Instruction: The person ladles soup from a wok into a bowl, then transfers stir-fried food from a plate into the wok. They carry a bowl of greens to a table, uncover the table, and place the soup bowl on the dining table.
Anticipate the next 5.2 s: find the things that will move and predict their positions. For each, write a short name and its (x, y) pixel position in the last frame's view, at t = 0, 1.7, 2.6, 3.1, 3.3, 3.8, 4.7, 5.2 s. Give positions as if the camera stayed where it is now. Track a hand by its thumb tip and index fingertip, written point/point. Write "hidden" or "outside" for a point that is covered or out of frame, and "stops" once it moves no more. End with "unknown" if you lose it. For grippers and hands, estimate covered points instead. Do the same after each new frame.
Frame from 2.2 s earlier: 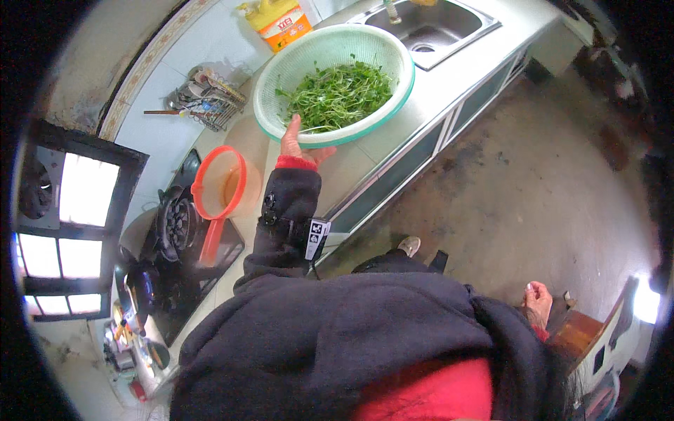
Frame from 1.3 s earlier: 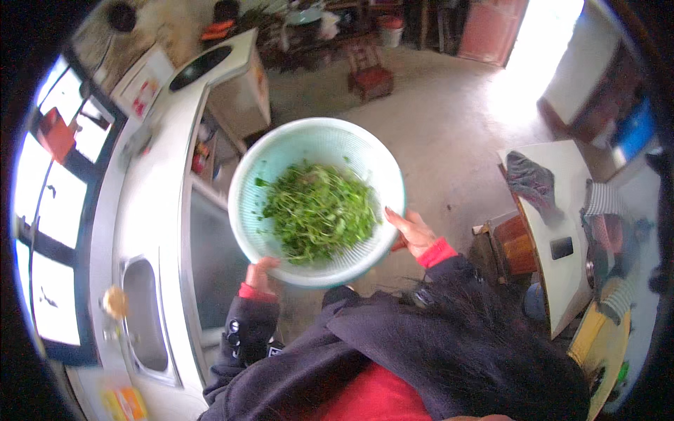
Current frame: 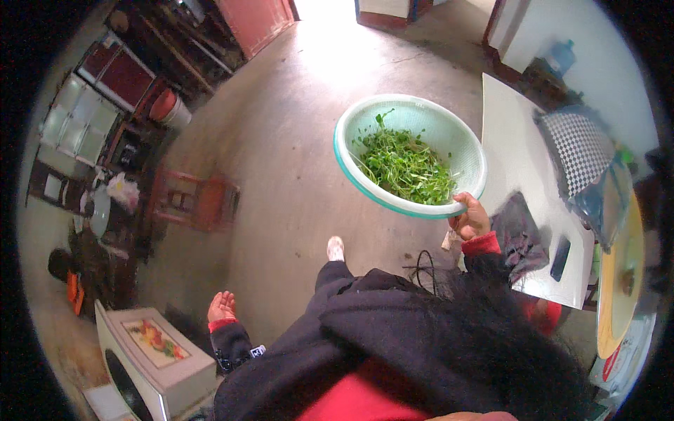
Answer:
green colander basin of leafy greens: (410, 157) (460, 85) (534, 106) (550, 122) stops
checkered mesh food cover: (584, 168) (584, 168) (584, 168) (584, 168) (584, 168) (584, 168) (604, 164) (616, 172)
left hand: (216, 295)/(218, 293) (301, 65)/(304, 67) outside outside outside (531, 20)/(529, 21) (542, 21)/(541, 21) (557, 36)/(555, 36)
right hand: (456, 197)/(457, 194) (467, 98)/(467, 103) (527, 103)/(524, 104) (542, 121)/(540, 122) (543, 120)/(539, 118) (554, 109)/(555, 112) (590, 104)/(586, 110) (611, 108)/(609, 111)

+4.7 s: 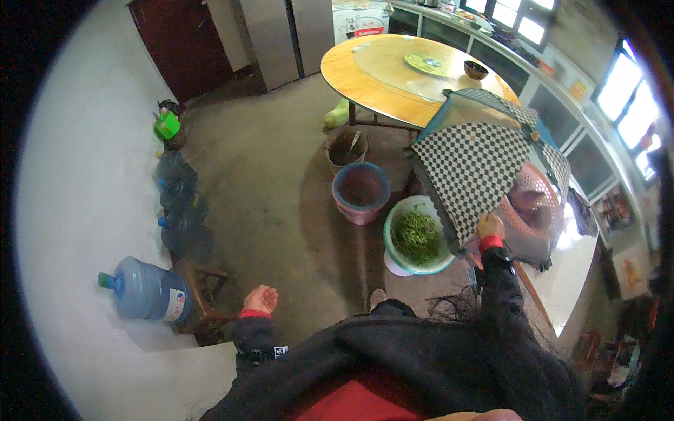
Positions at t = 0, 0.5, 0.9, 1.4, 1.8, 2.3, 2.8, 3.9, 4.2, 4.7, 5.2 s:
checkered mesh food cover: (491, 171) (508, 154) (497, 134) (415, 75) (369, 63) (413, 74) (411, 84) (393, 47) (397, 47) (413, 45) (421, 48)
left hand: (261, 284)/(264, 287) (263, 239)/(266, 243) (247, 216)/(249, 218) (231, 188)/(232, 190) (230, 182)/(231, 184) (216, 176)/(220, 179) (207, 155)/(209, 158) (244, 72)/(245, 74) (274, 57)/(275, 58) (313, 39)/(313, 41) (358, 35)/(357, 37)
right hand: (481, 210)/(486, 219) (533, 188)/(535, 191) (517, 147)/(520, 154) (416, 72)/(420, 80) (379, 60)/(380, 68) (407, 80)/(410, 87) (416, 98)/(417, 106) (372, 61)/(373, 61) (380, 61)/(380, 65) (408, 59)/(405, 66) (414, 66)/(411, 70)

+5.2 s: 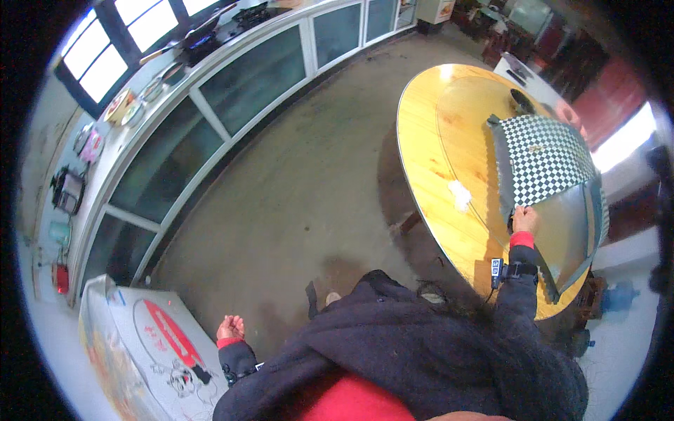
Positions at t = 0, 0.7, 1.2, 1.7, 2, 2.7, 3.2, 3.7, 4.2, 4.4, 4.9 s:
checkered mesh food cover: (550, 189) (553, 181) (542, 172) (563, 185) stops
black bowl of brown soup: (174, 74) (174, 74) (174, 74) (174, 74) (174, 74) (174, 74) (174, 74) (174, 74) (171, 87) (170, 88) (165, 81)
left hand: (225, 315)/(231, 317) (240, 215)/(245, 220) (237, 162)/(242, 168) (257, 133)/(261, 136) (255, 133)/(253, 134) (164, 146)/(166, 150) (175, 145)/(178, 151) (170, 146)/(172, 155) (172, 131)/(181, 134) (173, 128)/(184, 131) (170, 121)/(181, 125)
right hand: (519, 206)/(520, 214) (489, 180)/(490, 191) (494, 178)/(495, 201) (463, 121)/(468, 131) (454, 94)/(458, 94) (348, 59)/(347, 61) (262, 67)/(263, 72) (219, 87)/(214, 98) (205, 95)/(206, 105) (208, 93)/(209, 103) (207, 86)/(205, 95)

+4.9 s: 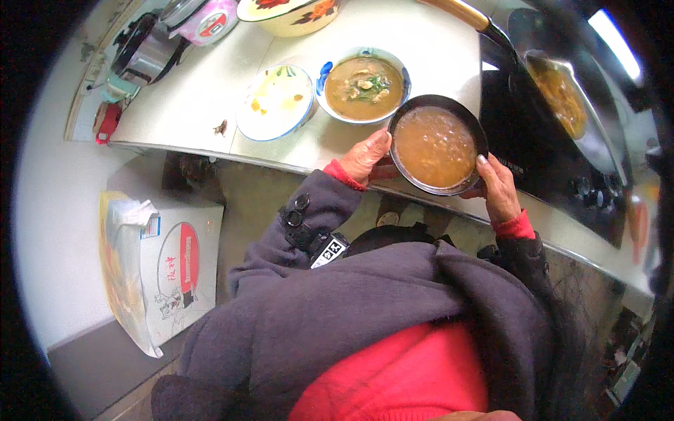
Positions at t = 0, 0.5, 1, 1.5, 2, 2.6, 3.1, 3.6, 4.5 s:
black bowl of brown soup: (437, 145) (482, 143) (585, 259) (600, 305) (609, 322) (618, 343) (620, 354) (612, 374) (580, 419)
left hand: (386, 134)/(400, 131) (407, 136)/(420, 121) (504, 168)/(512, 157) (583, 247)/(583, 246) (606, 291)/(605, 292) (620, 318)/(616, 319) (624, 336)/(621, 338) (618, 359)/(613, 361) (584, 409)/(579, 410)
right hand: (481, 158)/(466, 150) (497, 166)/(485, 154) (565, 234)/(549, 219) (584, 314)/(581, 294) (587, 343)/(586, 333) (600, 358)/(599, 348) (605, 368)/(605, 361) (600, 386)/(600, 380) outside

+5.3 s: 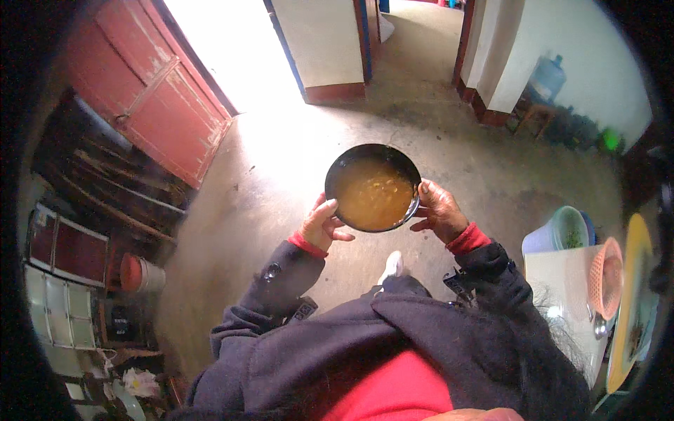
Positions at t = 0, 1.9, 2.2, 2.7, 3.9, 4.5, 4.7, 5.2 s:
black bowl of brown soup: (373, 188) outside outside outside (495, 4) (499, 10) stops
left hand: (332, 201)/(342, 186) (410, 18)/(410, 22) (415, 13)/(418, 18) (433, 5)/(435, 8) (488, 13)/(490, 15) (492, 22)/(494, 24) (492, 25)/(493, 27) (489, 27)/(490, 28)
right hand: (424, 181)/(410, 184) (442, 20)/(438, 23) (445, 18)/(442, 21) (457, 10)/(455, 14) (507, 18)/(506, 20) (510, 25)/(507, 28) (508, 28)/(507, 33) (515, 31)/(514, 38)

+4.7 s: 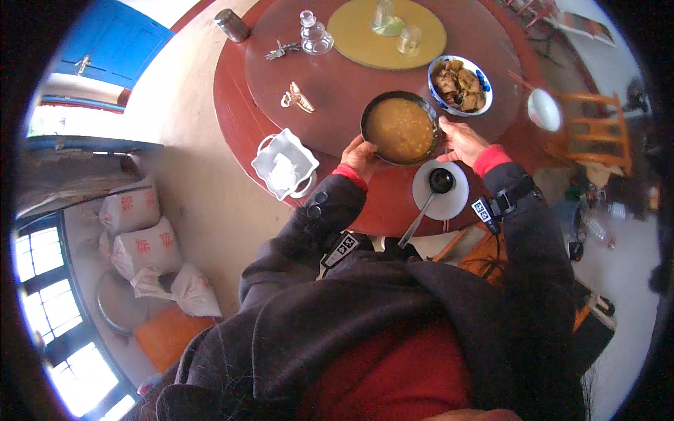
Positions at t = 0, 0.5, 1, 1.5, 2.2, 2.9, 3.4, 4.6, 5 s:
left hand: (373, 146)/(379, 133) (363, 141)/(365, 128) (356, 142)/(348, 141) (301, 251)/(310, 241) (336, 403)/(336, 398) (387, 420)/(384, 416) outside outside outside
right hand: (440, 118)/(432, 127) (470, 126)/(460, 140) (485, 126)/(470, 138) (347, 239)/(348, 235) (252, 353)/(261, 347) outside/(276, 415) outside outside outside

